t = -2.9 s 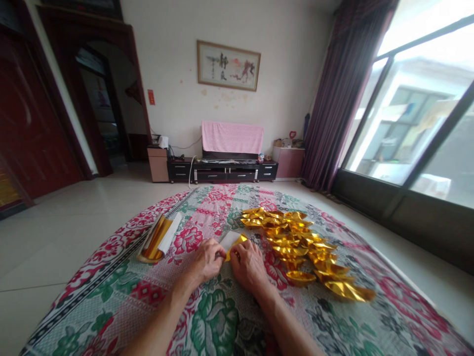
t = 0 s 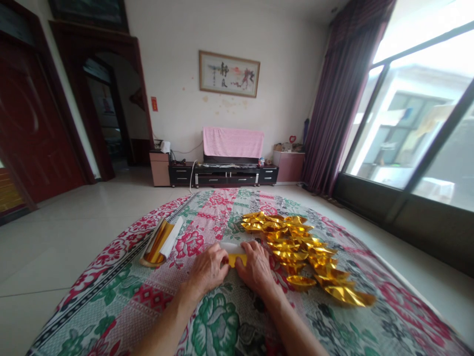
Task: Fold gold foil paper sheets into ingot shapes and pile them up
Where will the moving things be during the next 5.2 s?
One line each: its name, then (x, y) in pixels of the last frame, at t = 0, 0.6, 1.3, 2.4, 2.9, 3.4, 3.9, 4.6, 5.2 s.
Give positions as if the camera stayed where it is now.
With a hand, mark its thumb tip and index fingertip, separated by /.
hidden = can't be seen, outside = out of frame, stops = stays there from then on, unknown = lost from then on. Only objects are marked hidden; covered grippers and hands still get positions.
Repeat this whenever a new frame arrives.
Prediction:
left hand: (228, 264)/(227, 264) (224, 254)/(229, 259) (226, 254)/(228, 258) (222, 268)/(229, 254) (223, 262)/(229, 256) (225, 278)/(229, 258) (217, 260)/(228, 255) (214, 258)/(223, 260) (217, 267)/(225, 266)
right hand: (241, 257)/(241, 247) (242, 259)/(241, 240) (241, 258)/(241, 245) (240, 277)/(230, 273) (235, 272)/(227, 276) (239, 273)/(229, 275) (231, 279)/(227, 276) (229, 276)/(226, 279) (229, 268)/(229, 272)

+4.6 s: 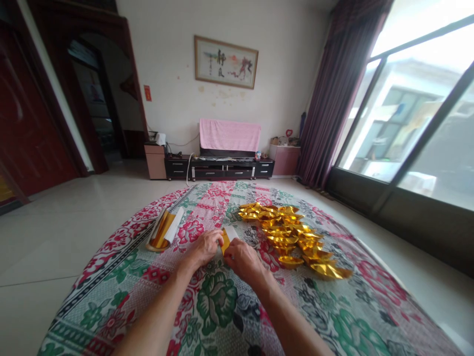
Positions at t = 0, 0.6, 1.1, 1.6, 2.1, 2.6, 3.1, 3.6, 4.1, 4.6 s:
left hand: (214, 244)/(222, 245) (216, 251)/(224, 250) (224, 250)/(228, 254) (225, 250)/(228, 253) (226, 246)/(227, 251) stops
right hand: (228, 257)/(225, 261) (228, 251)/(228, 255) (237, 251)/(231, 253) (242, 256)/(231, 257) (245, 257)/(232, 259) stops

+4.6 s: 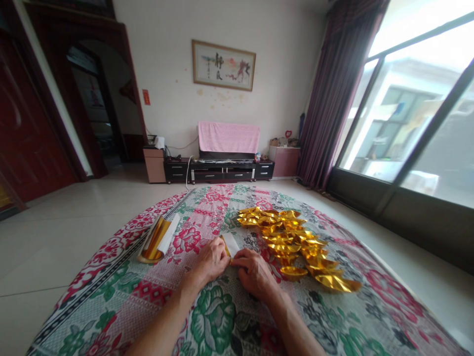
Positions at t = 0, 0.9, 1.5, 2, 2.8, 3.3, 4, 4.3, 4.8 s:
left hand: (224, 255)/(224, 260) (224, 254)/(222, 258) (224, 254)/(224, 256) (224, 254)/(224, 256) (224, 256)/(225, 257) (223, 253)/(226, 257) (223, 257)/(225, 256) (216, 257)/(224, 257) (210, 245)/(215, 244)

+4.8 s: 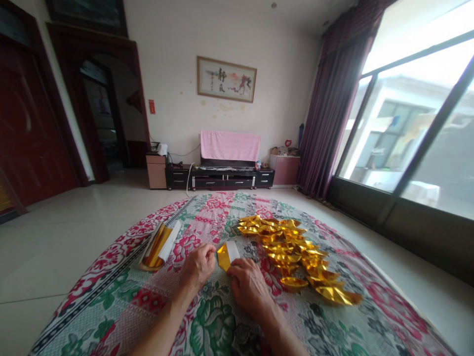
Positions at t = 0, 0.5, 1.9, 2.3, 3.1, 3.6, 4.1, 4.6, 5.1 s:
left hand: (211, 253)/(215, 253) (220, 262)/(223, 264) (219, 265)/(222, 265) (219, 264)/(222, 263) (219, 265)/(222, 264) (221, 264)/(223, 266) (218, 266)/(225, 270) (217, 267)/(225, 273) (222, 269)/(225, 273)
right hand: (236, 280)/(227, 276) (228, 279)/(222, 276) (233, 267)/(228, 269) (232, 264)/(231, 267) stops

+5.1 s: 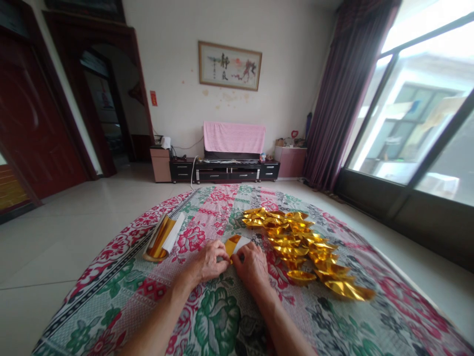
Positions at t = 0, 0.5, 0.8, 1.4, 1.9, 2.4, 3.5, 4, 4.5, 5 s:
gold foil paper sheet with white backing: (235, 245) (235, 247) (235, 248) (235, 247) (235, 247) (236, 247) (229, 251) stops
left hand: (226, 262)/(230, 265) (227, 263)/(230, 264) (227, 261)/(230, 264) (221, 263)/(230, 265) (224, 260)/(228, 261) (224, 260)/(227, 260) (215, 245)/(218, 244) (216, 251)/(221, 254) (218, 247)/(223, 250) (217, 244)/(224, 247)

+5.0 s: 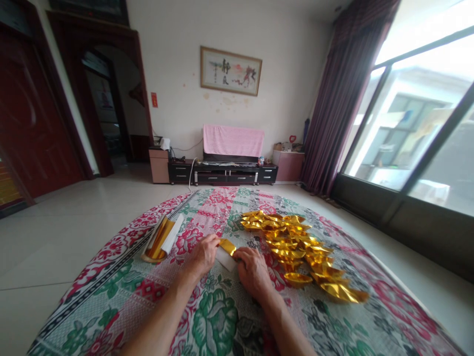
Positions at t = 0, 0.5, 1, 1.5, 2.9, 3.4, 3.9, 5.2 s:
left hand: (216, 246)/(222, 249) (215, 247)/(224, 244) (215, 263)/(228, 250) (220, 259)/(228, 249) (224, 256)/(224, 262) (224, 254)/(223, 262) (223, 254)/(223, 260) (224, 256)/(227, 256)

